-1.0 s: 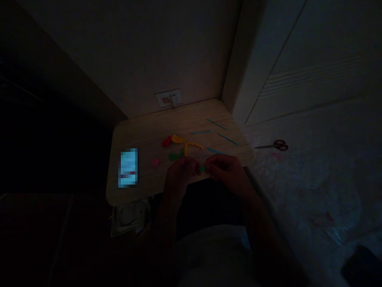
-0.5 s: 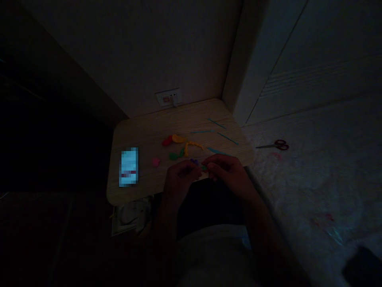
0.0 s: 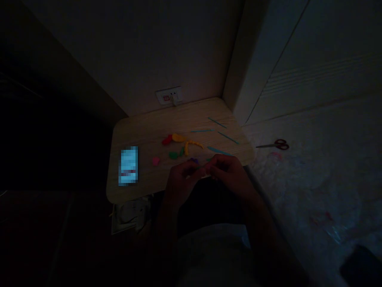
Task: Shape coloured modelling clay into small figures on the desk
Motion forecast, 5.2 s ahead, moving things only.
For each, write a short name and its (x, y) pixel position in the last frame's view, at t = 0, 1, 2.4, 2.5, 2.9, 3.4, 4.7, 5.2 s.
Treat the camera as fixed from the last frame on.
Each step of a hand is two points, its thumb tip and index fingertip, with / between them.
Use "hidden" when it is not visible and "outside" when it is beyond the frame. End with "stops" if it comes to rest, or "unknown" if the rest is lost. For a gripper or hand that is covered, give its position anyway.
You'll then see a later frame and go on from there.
left hand: (207, 169)/(204, 173) (196, 162)/(199, 171) (201, 165)/(198, 166) (201, 164)/(199, 166) (201, 164)/(200, 166) (205, 167)/(203, 163) (203, 165)/(201, 163) (200, 165)/(202, 160)
right hand: (202, 167)/(209, 172) (202, 167)/(203, 167) (208, 163)/(210, 166) (203, 167)/(207, 170) (203, 168)/(206, 169) (205, 166)/(207, 167) (205, 165)/(205, 161) (206, 165)/(203, 164)

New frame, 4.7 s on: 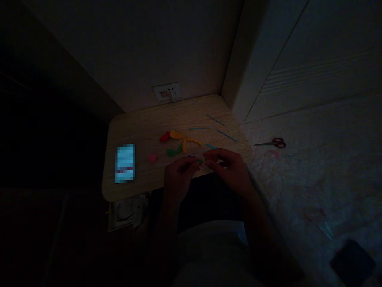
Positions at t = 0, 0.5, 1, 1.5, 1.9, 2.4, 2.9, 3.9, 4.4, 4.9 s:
left hand: (200, 162)/(199, 161) (198, 162)/(200, 157) (201, 163)/(200, 160) (199, 163)/(198, 164) (191, 160)/(193, 161) (204, 166)/(201, 161) (203, 166)/(200, 164) (203, 163)/(199, 166) (200, 161)/(197, 162) (196, 159)/(195, 166)
right hand: (203, 162)/(203, 159) (204, 162)/(201, 161) (203, 161)/(205, 162) (202, 163)/(200, 161) (202, 161)/(204, 164) (202, 159)/(201, 156) (203, 160)/(204, 162) (200, 165)/(201, 168) stops

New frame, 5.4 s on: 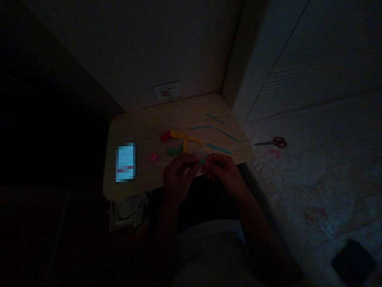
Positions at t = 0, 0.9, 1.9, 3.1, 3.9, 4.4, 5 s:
left hand: (201, 165)/(199, 162) (203, 168)/(202, 170) (201, 167)/(199, 165) stops

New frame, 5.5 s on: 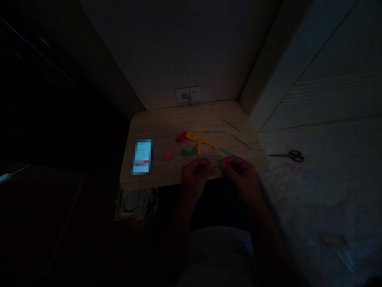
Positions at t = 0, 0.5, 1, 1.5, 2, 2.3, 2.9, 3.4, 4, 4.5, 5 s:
left hand: (215, 164)/(211, 168) (208, 160)/(209, 163) (216, 168)/(214, 166) (215, 166)/(213, 165) (204, 158)/(210, 162) (216, 165)/(213, 170) (216, 165)/(214, 167) (217, 167)/(213, 169) (216, 164)/(214, 166) (213, 163)/(212, 163) (218, 166)/(216, 166)
right hand: (219, 164)/(222, 167) (219, 165)/(221, 169) (220, 166)/(222, 170) (219, 166)/(221, 169) (220, 165)/(221, 170) (219, 163)/(219, 169) (220, 166)/(219, 171) (221, 166)/(220, 169) (222, 166)/(216, 164) (219, 168)/(211, 164) (218, 166)/(217, 166)

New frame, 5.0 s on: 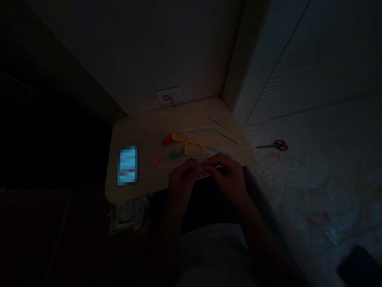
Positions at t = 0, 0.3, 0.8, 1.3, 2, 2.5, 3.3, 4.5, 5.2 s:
small green clay piece: (202, 166) (207, 168) (205, 166) (205, 170) (205, 166) (205, 162) (206, 157) (203, 160) (203, 160)
left hand: (203, 167)/(202, 167) (205, 166)/(205, 170) (202, 165)/(202, 173) (204, 170)/(201, 169) (205, 167)/(206, 165) (204, 156)/(206, 158) (202, 158)/(208, 157) (194, 164)/(198, 162) (206, 164)/(205, 163)
right hand: (203, 167)/(202, 167) (208, 163)/(209, 165) (204, 164)/(207, 165) (208, 166)/(210, 172) (213, 159)/(212, 157) (218, 156)/(215, 156) (216, 155)/(212, 154) (217, 158)/(216, 155) (211, 163)/(210, 162)

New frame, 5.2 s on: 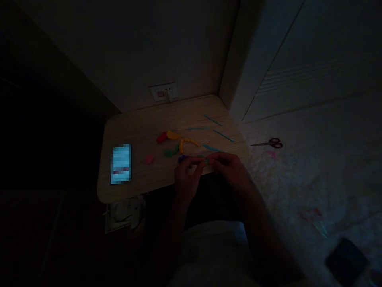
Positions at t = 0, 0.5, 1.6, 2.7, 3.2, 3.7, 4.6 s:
small green clay piece: (207, 161) (206, 160) (202, 160) hidden (197, 166) stops
left hand: (202, 162)/(202, 161) (203, 163)/(203, 163) (201, 162)/(200, 160) (199, 165)/(194, 168) (195, 168)/(194, 159) (200, 176)/(205, 172) (197, 167)/(197, 166)
right hand: (207, 161)/(207, 160) (206, 160)/(205, 158) (202, 163)/(205, 163) (196, 169)/(199, 169) (197, 171)/(199, 172) (199, 175)/(201, 182) (202, 165)/(202, 166)

